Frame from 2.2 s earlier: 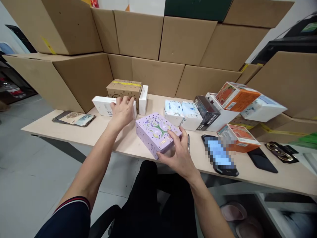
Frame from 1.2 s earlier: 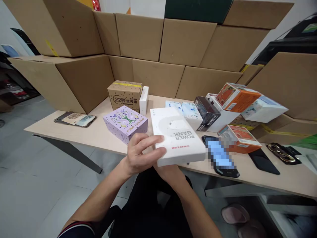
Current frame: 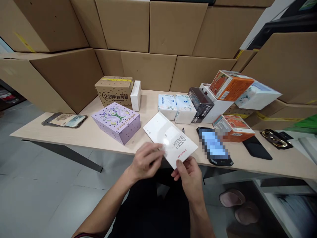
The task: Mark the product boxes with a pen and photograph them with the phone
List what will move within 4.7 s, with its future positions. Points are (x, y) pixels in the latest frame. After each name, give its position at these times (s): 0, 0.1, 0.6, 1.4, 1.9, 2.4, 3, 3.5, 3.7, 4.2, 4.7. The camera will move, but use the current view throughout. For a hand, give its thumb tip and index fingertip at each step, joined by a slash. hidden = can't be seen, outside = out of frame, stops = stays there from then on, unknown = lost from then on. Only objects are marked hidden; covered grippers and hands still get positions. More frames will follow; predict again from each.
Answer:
white power bank box: (170, 139) (173, 140) (168, 137) (169, 131) (173, 135) (173, 134) (173, 134) (170, 133) (170, 130) stops
black and clear pen: (183, 130) (183, 130) (183, 130) (183, 130) (244, 142) (188, 131) (185, 131) (190, 132) (204, 147) (192, 148) (190, 141)
left hand: (158, 155)/(164, 151) (151, 143)/(152, 133) (148, 130)/(146, 121) (146, 138)/(139, 126) (149, 144)/(159, 144) (163, 149)/(162, 142) (163, 148)/(162, 142) (160, 144)/(160, 141) (153, 138)/(156, 137) (153, 138)/(157, 137) (150, 139)/(155, 137)
right hand: (177, 159)/(178, 158) (183, 158)/(183, 156) (190, 150)/(184, 139) (195, 138)/(192, 135) (223, 133)/(222, 133) (176, 130)/(176, 134) (174, 131)/(174, 136) (183, 130)/(181, 132) (197, 137)/(195, 132) (201, 143)/(194, 132) (197, 141)/(191, 128)

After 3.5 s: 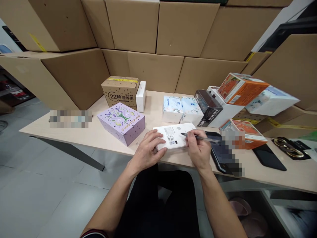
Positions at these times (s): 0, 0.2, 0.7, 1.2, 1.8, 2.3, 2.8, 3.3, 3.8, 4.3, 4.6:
black and clear pen: (200, 138) (214, 154) (199, 155) (198, 149) stops
rugged black smartphone: (223, 154) (223, 154) (223, 154) (223, 154) (218, 150) (224, 151) (171, 149) (166, 143) (171, 138) stops
left hand: (165, 148)/(165, 144) (158, 141)/(161, 140) (158, 140)/(161, 140) (154, 141)/(159, 140) (155, 141)/(160, 140) (155, 141)/(160, 140) (156, 141)/(162, 136) (157, 137)/(161, 133) (162, 144)/(162, 130) (163, 146)/(164, 131) (163, 146)/(164, 131)
right hand: (190, 134)/(187, 136) (204, 142)/(202, 136) (207, 148)/(201, 137) (204, 145)/(197, 132) (212, 156)/(229, 146) (229, 162)/(229, 147) (191, 153)/(173, 146) (168, 155)/(179, 138) (166, 151)/(181, 138) stops

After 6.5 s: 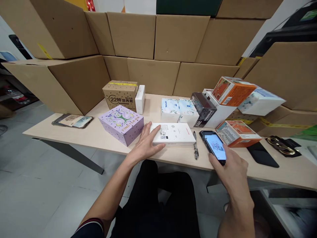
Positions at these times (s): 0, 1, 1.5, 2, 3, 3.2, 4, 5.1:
white power bank box: (172, 134) (185, 119) (177, 102) stops
purple patterned box: (122, 124) (122, 124) (122, 124) (154, 133) (156, 129) (157, 129) (160, 126) (160, 131)
left hand: (163, 145)/(159, 127) (146, 149)/(143, 129) (102, 118)/(95, 111) (135, 126)/(135, 122) (139, 133)/(136, 118) (141, 135)/(136, 119) (135, 131)/(138, 120) (141, 133)/(142, 126)
right hand: (211, 153)/(221, 143) (189, 138)/(194, 116) (175, 107)/(180, 104) (172, 128)/(171, 130) (171, 137)/(174, 121) (173, 137)/(176, 121) (185, 129)/(175, 121) (185, 128)/(182, 130)

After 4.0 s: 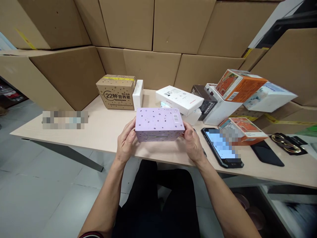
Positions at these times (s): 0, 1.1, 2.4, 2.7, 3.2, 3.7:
purple patterned box: (159, 124) (160, 130) (164, 133) stops
black and clear pen: (204, 152) hidden (216, 139) (201, 113) (188, 113) (188, 113)
left hand: (133, 131)/(136, 118) (139, 133)/(140, 125) (143, 131)/(148, 122) stops
right hand: (188, 128)/(176, 119) (187, 127)/(184, 129) (207, 134)/(208, 121) (191, 109)/(188, 112) (176, 111)/(175, 119) (175, 112)/(175, 121)

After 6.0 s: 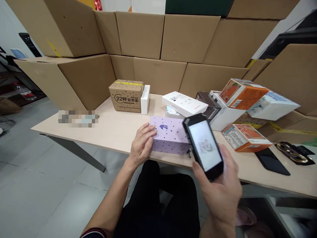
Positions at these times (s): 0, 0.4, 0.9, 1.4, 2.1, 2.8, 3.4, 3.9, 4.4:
purple patterned box: (168, 134) (162, 134) (162, 132) (161, 132) (161, 132) (161, 133) (161, 133) (161, 133) (165, 134)
rugged black smartphone: (204, 146) (176, 136) (176, 135) (176, 135) (176, 136) (176, 136) (176, 136) (176, 136) (185, 140)
left hand: (152, 139)/(158, 132) (159, 142)/(161, 128) (164, 144)/(164, 126) (164, 146)/(166, 130) (165, 147)/(164, 129) (164, 147)/(166, 130) (164, 146)/(166, 130) (163, 146)/(159, 129) (163, 146)/(161, 131)
right hand: (194, 163)/(224, 145) (171, 148)/(186, 131) (171, 147)/(185, 130) (171, 146)/(185, 130) (170, 147)/(184, 131) (170, 147)/(183, 132) (170, 147)/(183, 132) (169, 148)/(183, 131) (178, 152)/(197, 136)

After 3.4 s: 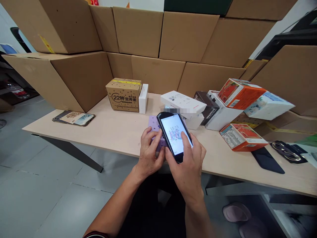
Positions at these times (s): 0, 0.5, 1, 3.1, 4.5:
purple patterned box: (159, 133) (160, 133) (164, 134) (104, 119) (105, 117)
rugged black smartphone: (175, 136) (175, 136) (184, 140) (214, 149) (215, 147)
white power bank box: (144, 99) (144, 99) (144, 99) (144, 99) (140, 123)
left hand: (163, 147)/(164, 130) (162, 147)/(158, 130) (161, 147)/(160, 131) (104, 127)/(86, 113) (125, 124)/(123, 118)
right hand: (168, 148)/(182, 132) (168, 148)/(182, 131) (177, 152)/(196, 136) (217, 154)/(220, 145) (230, 150)/(218, 149)

